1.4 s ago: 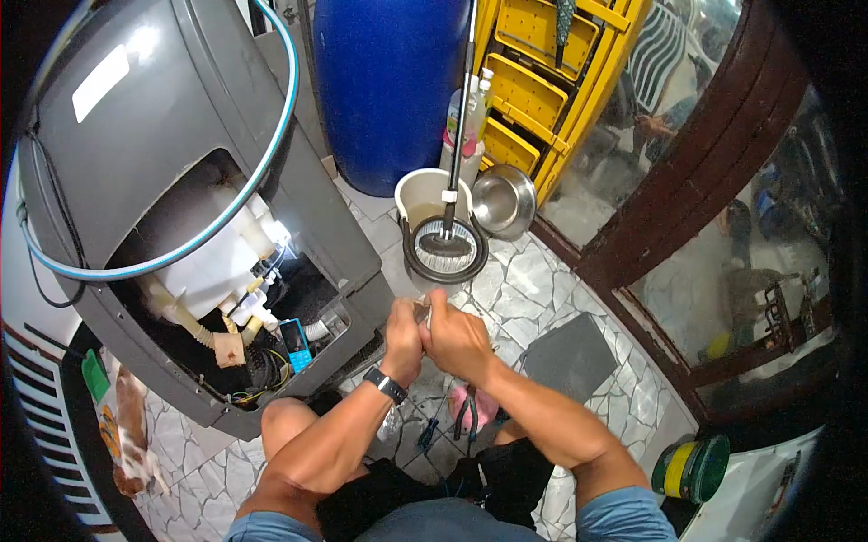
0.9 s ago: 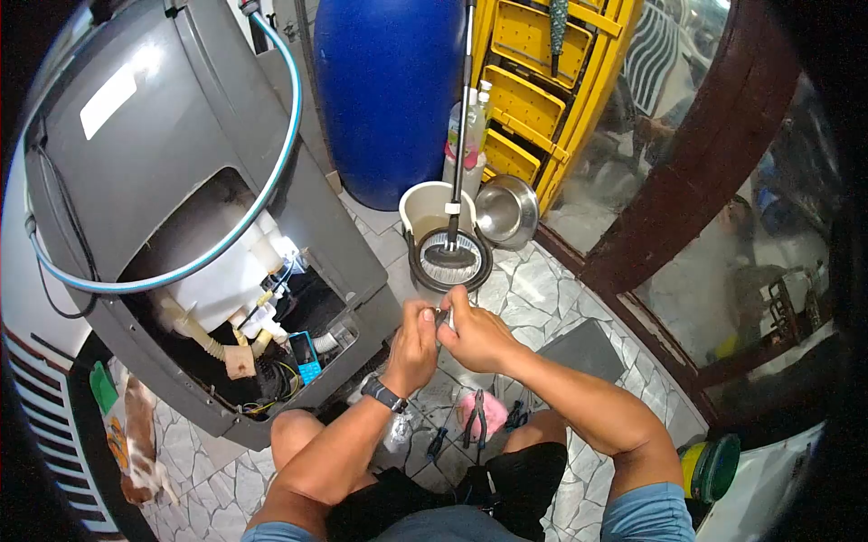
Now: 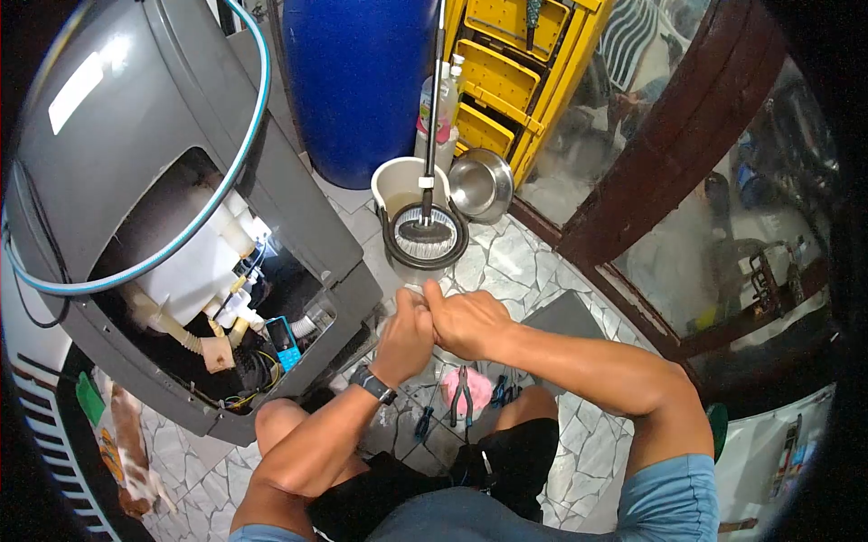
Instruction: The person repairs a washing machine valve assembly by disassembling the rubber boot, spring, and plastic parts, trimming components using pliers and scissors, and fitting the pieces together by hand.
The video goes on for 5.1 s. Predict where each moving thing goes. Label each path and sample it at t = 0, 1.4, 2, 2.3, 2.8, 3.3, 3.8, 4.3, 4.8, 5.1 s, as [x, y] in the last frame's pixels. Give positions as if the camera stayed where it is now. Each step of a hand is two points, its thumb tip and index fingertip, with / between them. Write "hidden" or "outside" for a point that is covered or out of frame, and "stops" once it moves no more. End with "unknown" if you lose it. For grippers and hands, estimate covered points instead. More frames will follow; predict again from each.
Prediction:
valve assembly with black rubber boot and white plastic stem: [423, 304] [403, 298] [406, 295] [401, 293] [401, 293] [394, 294] [410, 281] [419, 292] [418, 291] [406, 293]
left hand: [423, 308]/[418, 301] [390, 285]/[401, 286] [393, 268]/[413, 282] [381, 270]/[392, 278] [385, 261]/[392, 277] [375, 272]/[387, 281] [401, 266]/[402, 269] [421, 283]/[407, 275] [403, 270]/[415, 278] [390, 259]/[402, 270]
right hand: [431, 326]/[439, 297] [411, 310]/[422, 280] [418, 302]/[417, 269] [407, 309]/[416, 278] [411, 299]/[414, 268] [399, 304]/[406, 276] [422, 291]/[416, 270] [422, 307]/[433, 282] [425, 301]/[430, 289] [410, 295]/[410, 288]

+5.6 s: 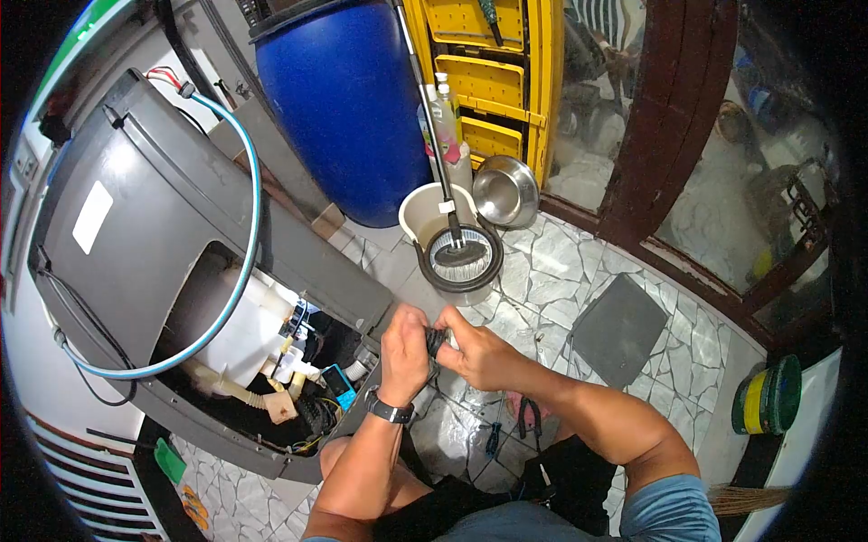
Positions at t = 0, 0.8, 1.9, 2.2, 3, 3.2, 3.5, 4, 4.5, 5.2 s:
valve assembly with black rubber boot and white plastic stem: [437, 343] [435, 335] [451, 324] [458, 332] [485, 344] [501, 361] [500, 353] [481, 337] [469, 333] [426, 303]
pliers with gray and teal handles: [529, 412] [529, 412] [529, 412] [529, 412] [529, 412] [529, 412] [529, 412] [529, 412] [529, 412] [528, 393]
left hand: [415, 313]/[423, 325] [462, 329]/[445, 326] [439, 329]/[451, 299] [444, 328]/[467, 317] [479, 362]/[483, 348] [502, 382]/[497, 353] [504, 375]/[490, 344] [496, 352]/[473, 309] [461, 315]/[467, 304] [432, 306]/[421, 282]
right hand: [441, 352]/[441, 326] [457, 352]/[461, 324] [469, 325]/[454, 299] [471, 317]/[471, 306] [506, 340]/[482, 323] [519, 357]/[507, 343] [516, 362]/[508, 341] [495, 336]/[484, 311] [482, 325]/[475, 302] [515, 397]/[518, 397]

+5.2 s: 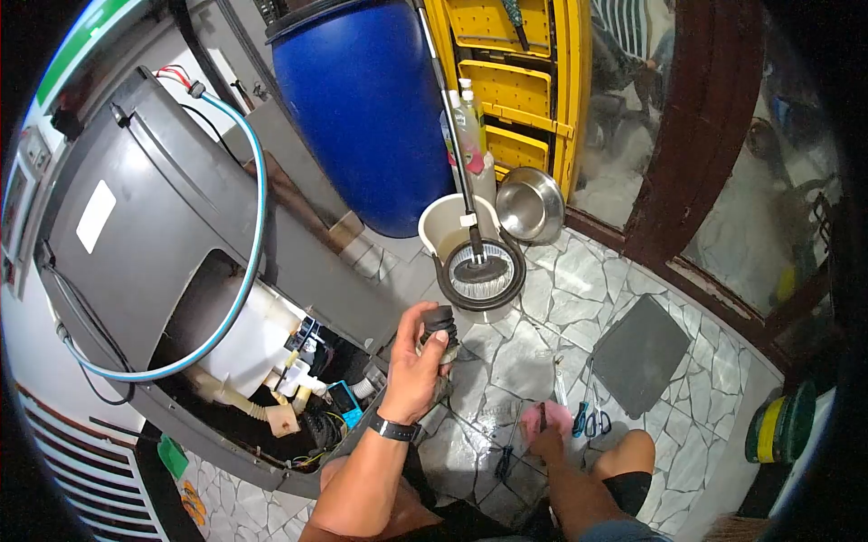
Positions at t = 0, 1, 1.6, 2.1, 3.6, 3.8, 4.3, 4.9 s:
valve assembly with black rubber boot and white plastic stem: [439, 329] [453, 345] [454, 348] [436, 340] [446, 345] [476, 345] [475, 374] [485, 379]
pliers with gray and teal handles: [542, 419] [507, 387] [499, 397] [497, 397] hidden [547, 435] stops
left hand: [445, 334]/[435, 305] [457, 350]/[455, 323] [449, 342]/[450, 320] [434, 344]/[436, 314] [429, 327]/[439, 308] [465, 346]/[458, 316] [460, 350]/[458, 363] [475, 361]/[468, 365]
right hand: [529, 423]/[533, 421] [525, 423]/[511, 408] [512, 432]/[500, 419] [539, 430]/[493, 413] [524, 399]/[536, 394] [489, 371]/[481, 353] [474, 397]/[488, 358] [481, 387]/[489, 361]

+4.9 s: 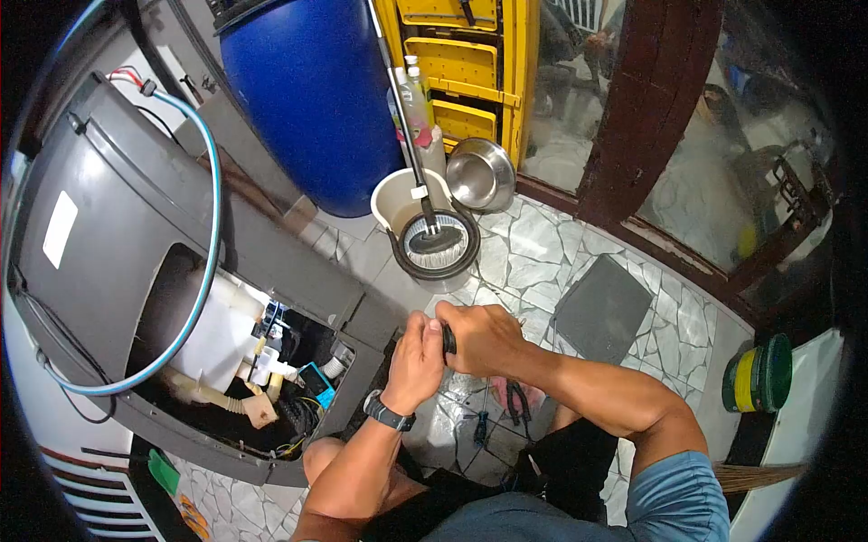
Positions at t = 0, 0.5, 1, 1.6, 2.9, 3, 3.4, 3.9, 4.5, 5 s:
valve assembly with black rubber boot and white plastic stem: [448, 340] [435, 336] [431, 330] [425, 338] [449, 345] [451, 349] [441, 331] [429, 309] [429, 320] [444, 324]
left hand: [436, 323]/[430, 328] [417, 308]/[430, 328] [418, 307]/[421, 315] [408, 307]/[418, 317] [432, 322]/[435, 327] [436, 321]/[440, 333] [425, 309]/[429, 324] [405, 298]/[423, 298] [419, 310]/[415, 304] [419, 312]/[427, 311]
right hand: [445, 349]/[449, 322] [440, 337]/[445, 318] [440, 328]/[443, 312] [438, 369]/[433, 351] [444, 374]/[449, 362] [444, 377]/[444, 358] [454, 345]/[449, 320] [442, 320]/[448, 288] [438, 328]/[442, 299] [449, 342]/[456, 306]

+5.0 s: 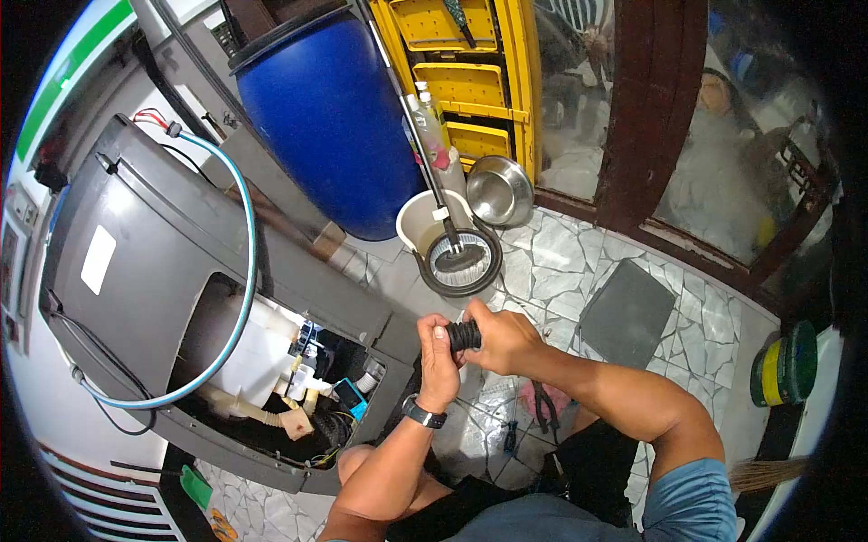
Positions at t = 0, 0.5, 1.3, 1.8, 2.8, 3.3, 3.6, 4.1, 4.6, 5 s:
valve assembly with black rubber boot and white plastic stem: [464, 336] [474, 343] [455, 328] [444, 341] [432, 325] [420, 327] [423, 328] [438, 331] [443, 334] [434, 332]
pliers with gray and teal handles: [542, 402] [542, 402] [542, 402] [542, 402] [533, 386] [483, 374] [457, 379] [466, 371] [475, 376] [476, 379]
left hand: [440, 326]/[448, 325] [471, 333]/[464, 329] [425, 316]/[448, 300] [410, 313]/[443, 299] [415, 314]/[427, 298] [401, 303]/[417, 294] [408, 304]/[420, 298] [429, 310]/[438, 307] [441, 319]/[442, 313] [441, 322]/[439, 311]
right hand: [469, 352]/[474, 319] [485, 355]/[482, 329] [460, 364]/[463, 315] [457, 343]/[459, 316] [526, 400]/[543, 385] [508, 402]/[495, 393] [486, 406]/[464, 393] [489, 403]/[462, 383] [484, 411]/[470, 399] [491, 412]/[487, 396]

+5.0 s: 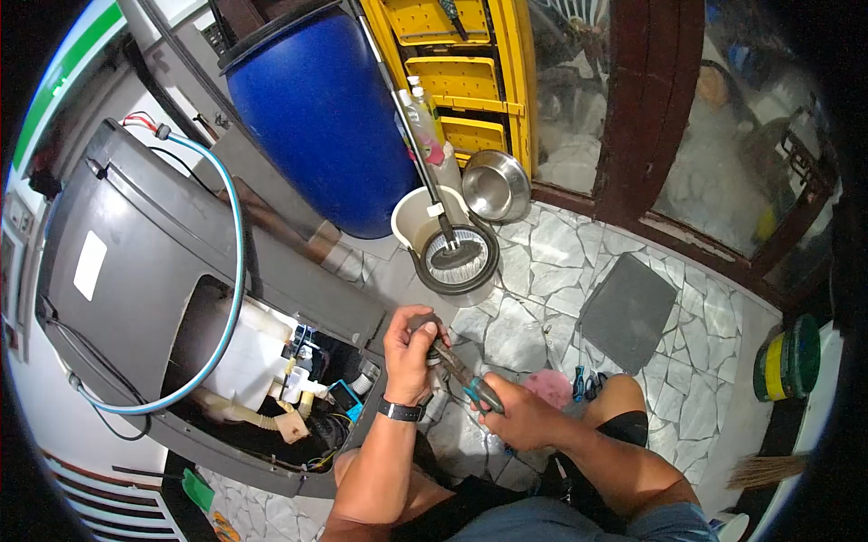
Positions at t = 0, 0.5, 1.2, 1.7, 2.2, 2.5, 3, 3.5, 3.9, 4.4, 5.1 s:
valve assembly with black rubber boot and white plastic stem: [426, 333] [434, 333] [440, 340] [439, 334] [437, 324] [442, 326] [457, 341] [460, 333] [440, 335] [422, 325] [419, 308]
pliers with gray and teal handles: [469, 383] [477, 376] [473, 378] [469, 380] [462, 375] [471, 377] [491, 383] [500, 374] [499, 393] [522, 381] hidden
left hand: [434, 323]/[432, 311] [438, 332]/[441, 313] [437, 339]/[442, 317] [452, 332]/[446, 317] [445, 319]/[427, 309] [448, 326]/[430, 310] [463, 348]/[450, 324] [471, 332]/[461, 316] [421, 305]/[444, 307] [396, 307]/[415, 295] [408, 306]/[403, 294]
right hand: [487, 416]/[482, 399] [500, 404]/[500, 381] [486, 411]/[457, 380] [479, 408]/[457, 386] [464, 404]/[455, 387] [475, 404]/[467, 390] [499, 410]/[485, 401] [511, 400]/[494, 392] [509, 413]/[493, 400] [522, 396]/[534, 384] [425, 322]/[423, 326]

